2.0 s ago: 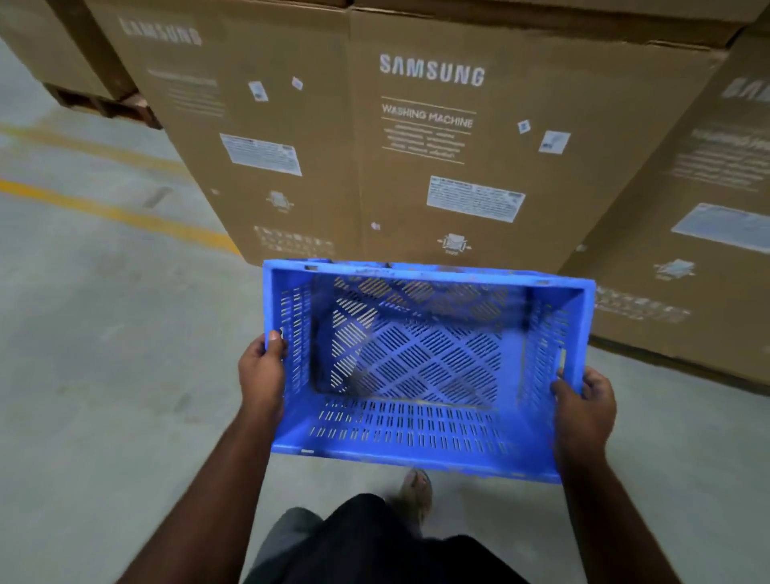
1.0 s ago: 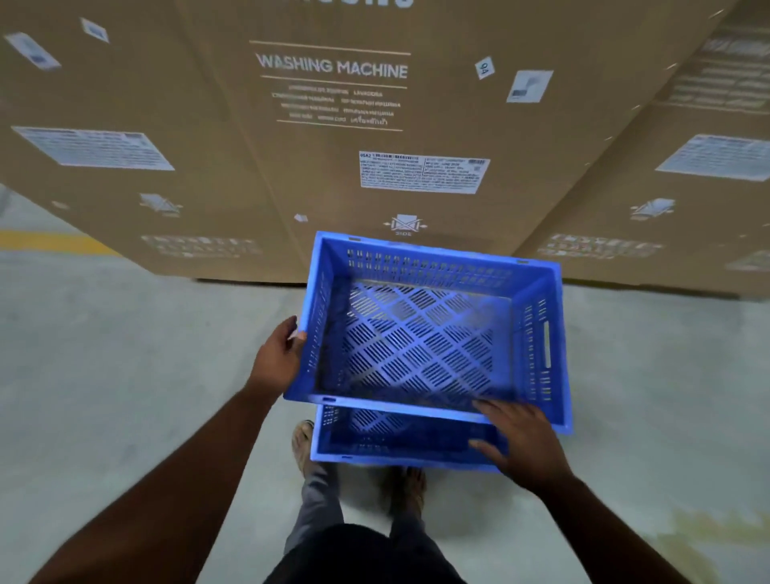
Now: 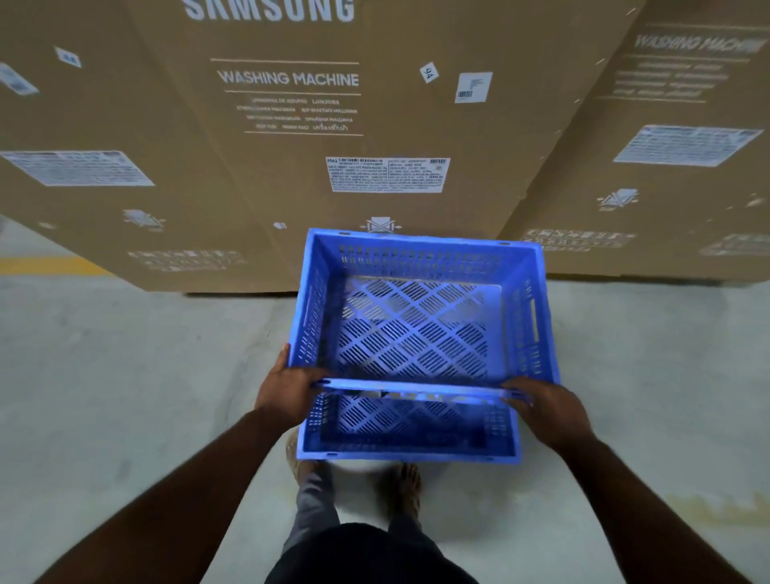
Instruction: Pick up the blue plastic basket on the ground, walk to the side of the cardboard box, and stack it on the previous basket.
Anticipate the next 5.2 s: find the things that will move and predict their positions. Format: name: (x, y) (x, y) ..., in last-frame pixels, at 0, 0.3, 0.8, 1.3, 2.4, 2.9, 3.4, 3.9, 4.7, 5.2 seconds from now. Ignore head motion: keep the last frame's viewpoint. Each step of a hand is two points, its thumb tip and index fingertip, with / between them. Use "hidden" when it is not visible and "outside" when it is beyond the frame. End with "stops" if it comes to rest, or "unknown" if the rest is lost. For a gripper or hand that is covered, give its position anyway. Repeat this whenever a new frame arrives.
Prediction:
blue plastic basket: (423, 317) (412, 320) (415, 315) (424, 327) (400, 323) (408, 344) (417, 354) (420, 345) (416, 358) (419, 365)
left hand: (317, 401)/(327, 386) (305, 386)/(312, 380) (305, 392)/(313, 380) (325, 413)/(333, 405) (292, 407)/(306, 393) (312, 438)/(317, 425) (308, 451)/(327, 431) (303, 419)/(319, 406) (307, 453)/(328, 434) (313, 463)/(335, 443)
right hand: (507, 401)/(507, 390) (488, 401)/(486, 386) (494, 404)/(493, 386) (503, 406)/(501, 389) (484, 401)/(494, 392) (487, 427)/(489, 410) (498, 455)/(500, 444) (499, 444)/(509, 435) (489, 447)/(493, 433) (502, 468)/(504, 453)

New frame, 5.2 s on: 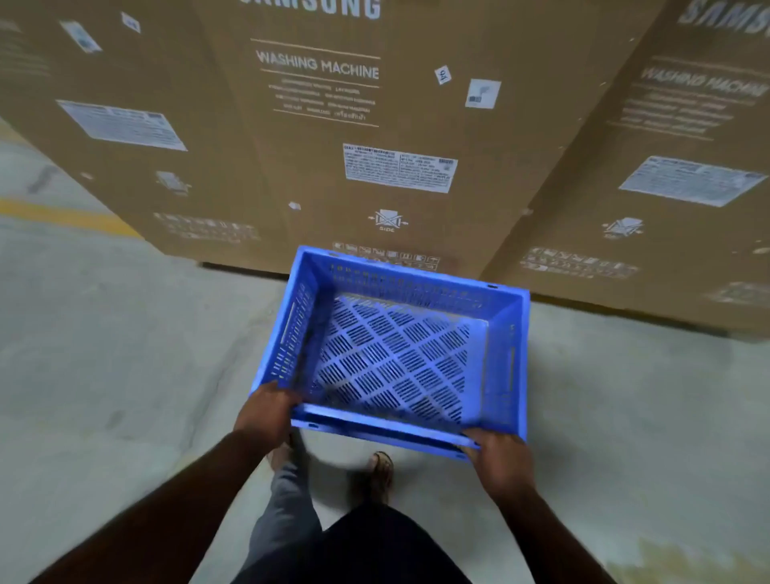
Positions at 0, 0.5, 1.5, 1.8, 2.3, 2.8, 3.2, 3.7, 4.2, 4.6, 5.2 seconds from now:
blue plastic basket: (399, 347) (397, 351) (391, 325) (398, 332) (394, 352) (400, 366) (402, 363) (403, 367) (402, 363) (404, 367) (390, 385)
left hand: (284, 419)/(308, 406) (277, 427)/(300, 413) (292, 395)/(305, 384) (292, 392)/(304, 383) (283, 407)/(286, 397) (289, 433)/(306, 423) (299, 423)/(308, 413) (311, 432)/(308, 424) (312, 425)/(309, 414) (303, 427)/(301, 413) (310, 464)/(318, 433)
right hand: (462, 456)/(467, 443) (450, 459)/(455, 446) (459, 412)/(467, 408) (463, 436)/(478, 431) (461, 455)/(462, 447) (471, 467)/(482, 468) (469, 461)/(479, 461) (464, 469)/(468, 461) (463, 460)/(473, 455) (450, 459)/(467, 444) (464, 509)/(463, 507)

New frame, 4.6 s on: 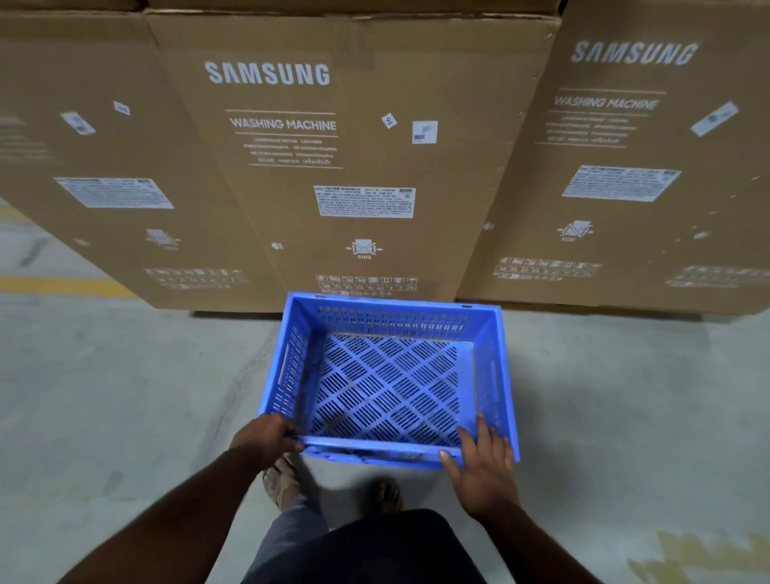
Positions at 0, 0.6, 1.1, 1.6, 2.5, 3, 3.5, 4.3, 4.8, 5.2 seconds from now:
blue plastic basket: (391, 377) (550, 440) stops
left hand: (301, 445)/(299, 434) (310, 476)/(315, 446) outside outside outside outside outside outside outside outside
right hand: (442, 457)/(458, 442) (456, 496)/(454, 493) outside outside outside outside outside outside outside outside

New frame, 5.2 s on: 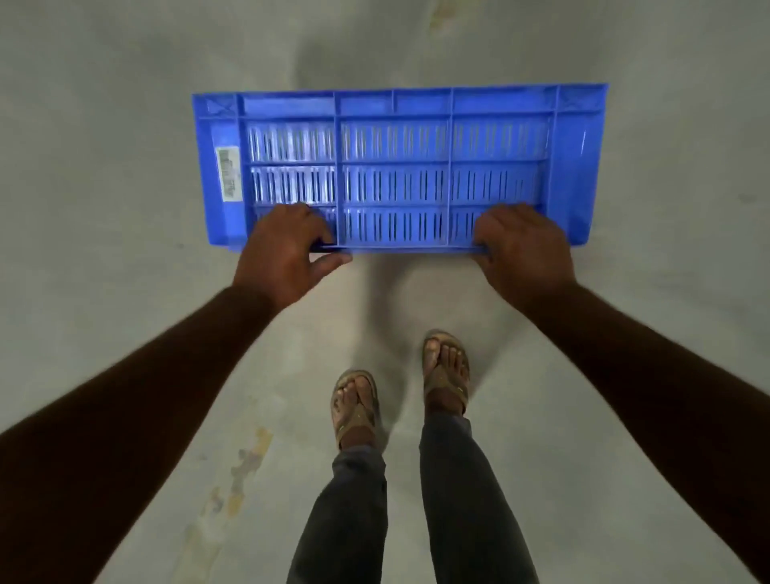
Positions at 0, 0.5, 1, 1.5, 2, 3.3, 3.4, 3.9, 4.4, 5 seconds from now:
blue plastic basket: (399, 171) (404, 212) (402, 275) (385, 251) (381, 272) hidden hidden outside outside outside
left hand: (344, 257)/(322, 245) (322, 209)/(294, 150) (343, 378)/(348, 363) (326, 310)/(319, 288) (245, 331)/(251, 310) unknown
right hand: (482, 254)/(488, 246) (484, 212)/(495, 118) (497, 378)/(500, 367) (469, 280)/(478, 264) (513, 256)/(534, 247) unknown

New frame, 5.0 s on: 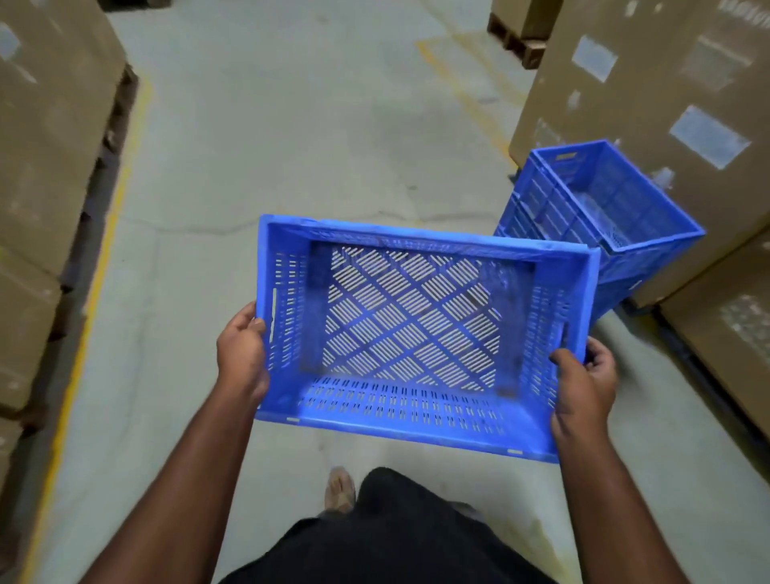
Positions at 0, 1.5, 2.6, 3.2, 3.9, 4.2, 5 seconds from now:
blue plastic basket: (421, 335) (582, 88) (686, 138) (687, 128) (651, 140) (661, 130) (651, 134)
left hand: (266, 331)/(273, 303) (522, 43)/(531, 38) (640, 92)/(642, 91) (616, 119)/(621, 118) (579, 115)/(590, 111) (592, 117)/(602, 113) (580, 120)/(589, 118)
right hand: (553, 353)/(571, 337) (640, 111)/(658, 114) (697, 143)/(718, 149) (682, 149)/(695, 161) (621, 191)/(622, 179) (660, 173)/(668, 167) (645, 183)/(655, 180)

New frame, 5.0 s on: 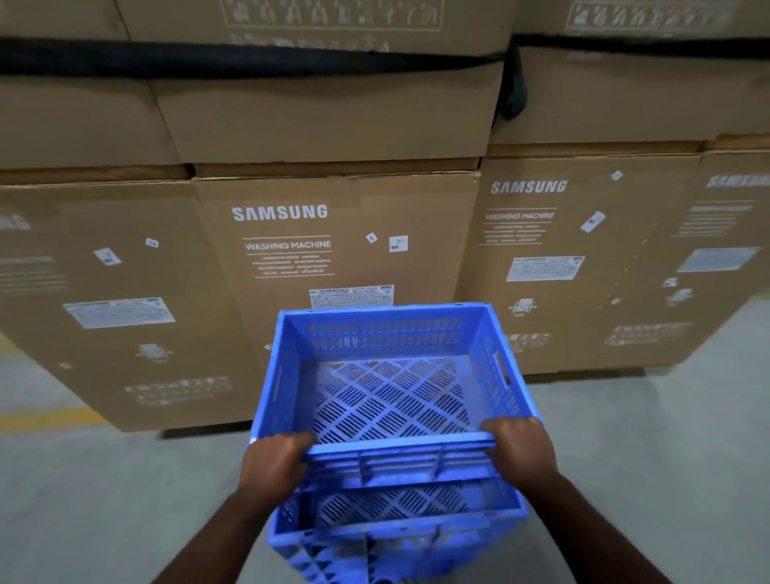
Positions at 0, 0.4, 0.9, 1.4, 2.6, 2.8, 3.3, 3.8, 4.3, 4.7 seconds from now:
blue plastic basket: (391, 391) (387, 408) (399, 417) (409, 399) (399, 380) (407, 383) (402, 406) (401, 397) (402, 392) (389, 403)
left hand: (306, 470)/(305, 448) (292, 513)/(290, 486) (293, 513)/(295, 486) (312, 492)/(312, 473) (301, 460)/(303, 445) (312, 446)/(318, 435) (318, 508)/(331, 486) (312, 485)/(315, 475) (294, 460)/(301, 446) (284, 491)/(293, 481)
right hand: (500, 467)/(503, 456) (495, 512)/(501, 491) (510, 497)/(509, 483) (509, 475)/(506, 457) (478, 468)/(487, 451) (489, 477)/(502, 457) (510, 476)/(510, 473) (509, 477)/(508, 465) (489, 478)/(507, 465) (472, 542)/(465, 519)

